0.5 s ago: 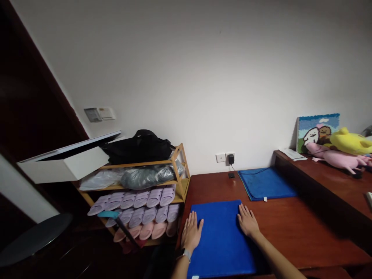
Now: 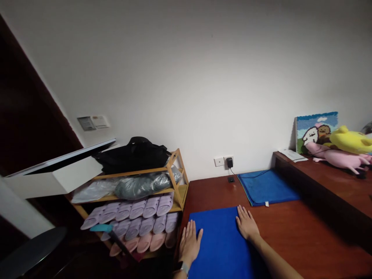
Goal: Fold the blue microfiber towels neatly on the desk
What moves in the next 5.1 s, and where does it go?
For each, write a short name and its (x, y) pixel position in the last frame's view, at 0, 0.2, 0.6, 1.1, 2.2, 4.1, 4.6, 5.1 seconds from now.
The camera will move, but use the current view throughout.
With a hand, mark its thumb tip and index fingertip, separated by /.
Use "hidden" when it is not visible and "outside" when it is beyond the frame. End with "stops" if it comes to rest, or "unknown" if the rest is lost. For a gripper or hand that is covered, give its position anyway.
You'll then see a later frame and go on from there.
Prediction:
dark blue microfiber towel: (221, 245) (221, 245) (221, 245) (221, 245) (221, 245) (221, 245) (209, 257) outside
stack of folded light blue towels: (267, 187) (267, 187) (267, 187) (267, 187) (270, 203) (291, 241) stops
left hand: (201, 230)/(194, 221) (222, 221)/(217, 211) (216, 221)/(211, 212) (193, 231)/(190, 221) (192, 229)/(192, 220) unknown
right hand: (237, 217)/(238, 207) (237, 217)/(238, 207) (237, 217)/(238, 207) (237, 218)/(238, 208) (261, 244)/(262, 229) (271, 271)/(262, 254) outside (286, 250)/(275, 239)

